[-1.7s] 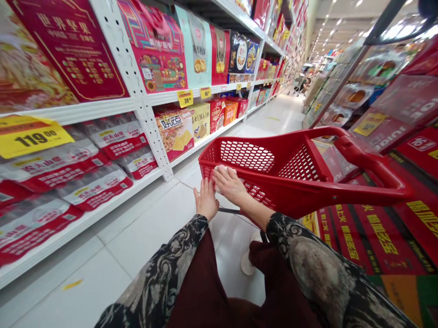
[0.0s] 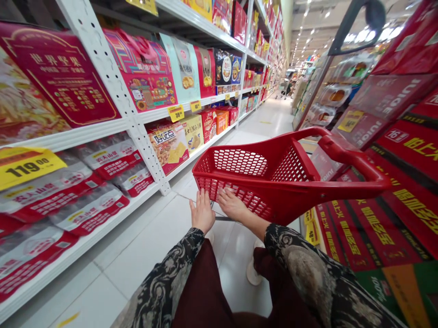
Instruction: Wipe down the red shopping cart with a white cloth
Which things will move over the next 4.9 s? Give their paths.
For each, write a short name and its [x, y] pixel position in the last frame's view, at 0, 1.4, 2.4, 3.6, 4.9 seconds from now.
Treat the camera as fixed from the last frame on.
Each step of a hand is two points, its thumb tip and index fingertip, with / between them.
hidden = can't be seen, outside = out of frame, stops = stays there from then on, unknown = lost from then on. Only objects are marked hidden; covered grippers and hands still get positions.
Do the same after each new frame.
red shopping cart: [267, 180] [267, 180] [267, 197] [264, 210] [259, 215]
white cloth: hidden [264, 200] [292, 193] [356, 213] hidden
left hand: [210, 210]/[207, 191] [245, 211]/[247, 189] [266, 218]/[268, 188] [255, 222]/[261, 195] [227, 226]/[228, 199]
right hand: [219, 204]/[217, 199] [267, 198]/[259, 188] [300, 186]/[291, 179] [363, 214]/[351, 202] [298, 204]/[298, 204]

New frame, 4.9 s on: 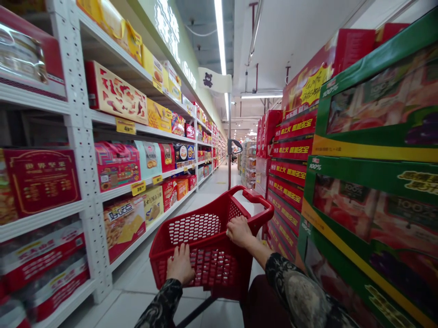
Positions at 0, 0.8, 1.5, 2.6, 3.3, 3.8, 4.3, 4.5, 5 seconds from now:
red shopping cart: [209, 244] [212, 238] [211, 238] [211, 237] [209, 235] [204, 239] [208, 235] [211, 233] [212, 231]
white cloth: hidden hidden [217, 235] [209, 237] [195, 242] [184, 245] [182, 249] [187, 250] hidden
left hand: [188, 269]/[188, 245] [194, 264]/[191, 244] [217, 244]/[216, 231] [206, 247]/[211, 235] [204, 245]/[205, 235] [186, 245]/[185, 239] [181, 251]/[183, 243] [186, 251]/[189, 242] [197, 247]/[200, 239]
right hand: [229, 228]/[231, 229] [220, 234]/[219, 233] [221, 233]/[217, 228] [229, 241]/[223, 229] [213, 247]/[213, 234] [206, 251]/[206, 236] [213, 250]/[211, 235] [213, 248]/[212, 233] [213, 250]/[209, 236]

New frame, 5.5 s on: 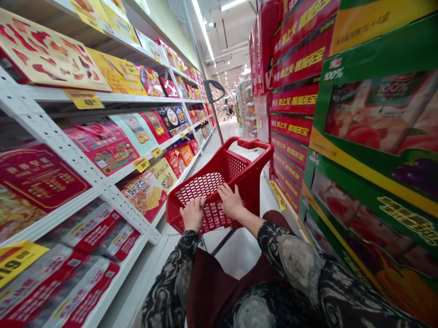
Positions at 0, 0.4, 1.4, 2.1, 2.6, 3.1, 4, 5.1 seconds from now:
white cloth: hidden hidden [200, 206] [217, 207] [215, 207] [222, 205] [210, 209] [225, 207]
left hand: [200, 204]/[201, 198] [213, 199]/[212, 192] [197, 209]/[197, 203] [214, 207]/[216, 200] [212, 207]/[215, 201] [220, 206]/[222, 203] [208, 210]/[209, 204] [222, 209]/[224, 203]
right hand: [223, 202]/[217, 190] [222, 203]/[217, 191] [234, 193]/[227, 183] [232, 196]/[225, 188] [230, 198]/[225, 195] [234, 204]/[227, 202] [242, 202]/[234, 197] [240, 204]/[233, 195]

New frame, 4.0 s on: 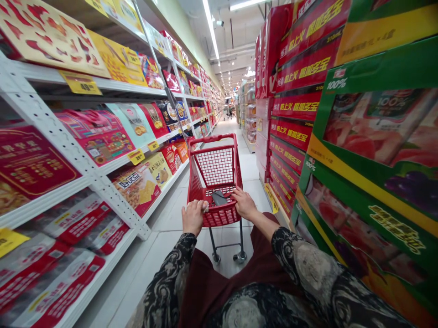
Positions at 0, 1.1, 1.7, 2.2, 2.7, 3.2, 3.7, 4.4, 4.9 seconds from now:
red shopping cart: [216, 184] [212, 184] [210, 184] [210, 185] [210, 184] [210, 183] [206, 183] stops
white cloth: [205, 207] [220, 206] [213, 204] [213, 201] [211, 204] [222, 200] [227, 192] [218, 199] [213, 199]
left hand: [202, 207]/[204, 201] [217, 208]/[219, 202] [217, 207]/[213, 195] [210, 220]/[204, 202] [210, 219]/[207, 203] [210, 218]/[207, 203] [208, 218]/[205, 203] [198, 219]/[190, 204] [195, 221]/[190, 205]
right hand: [237, 202]/[229, 196] [235, 204]/[229, 195] [216, 210]/[208, 196] [220, 200]/[214, 194] [217, 208]/[210, 203] [225, 204]/[218, 199] [228, 195]/[225, 189] [217, 201]/[215, 197] [213, 200]/[210, 197]

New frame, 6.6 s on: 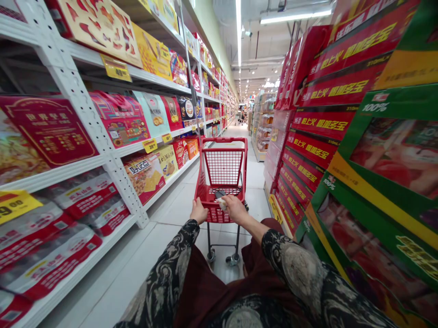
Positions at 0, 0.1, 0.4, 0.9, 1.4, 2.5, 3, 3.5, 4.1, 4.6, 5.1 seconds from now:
white cloth: [222, 203] [222, 203] [234, 190] [225, 194] [220, 204] [227, 202] [213, 202] hidden hidden hidden hidden
right hand: [228, 204]/[221, 199] [229, 205]/[221, 198] [239, 193]/[234, 182] [231, 197]/[226, 189] [225, 206]/[220, 200] [231, 205]/[226, 197] [218, 203]/[213, 198] [204, 209]/[197, 205] [217, 211]/[208, 207] [228, 219]/[221, 214] [233, 220]/[227, 215]

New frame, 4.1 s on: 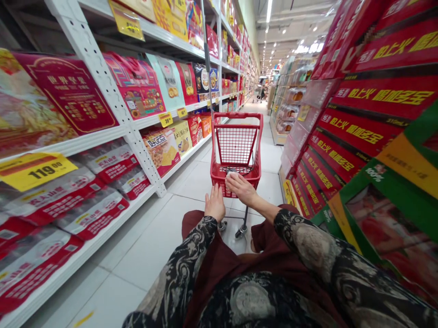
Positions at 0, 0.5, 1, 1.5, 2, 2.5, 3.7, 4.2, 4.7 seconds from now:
red shopping cart: [236, 159] [238, 158] [238, 158] [237, 158] [237, 158] [237, 158] [244, 169] [242, 167] [238, 166]
left hand: [220, 205]/[222, 187] [233, 210]/[236, 193] [239, 210]/[241, 193] [228, 207]/[228, 191] [218, 204]/[217, 187] [214, 200]/[212, 184] [241, 198]/[242, 189] [257, 206]/[257, 188] [254, 199]/[257, 182]
right hand: [233, 191]/[224, 186] [243, 200]/[236, 194] [249, 202]/[242, 196] [240, 200]/[233, 196] [226, 197]/[220, 194] [221, 194]/[217, 192] [272, 187]/[263, 185] [270, 186]/[262, 186] [269, 185]/[261, 185]

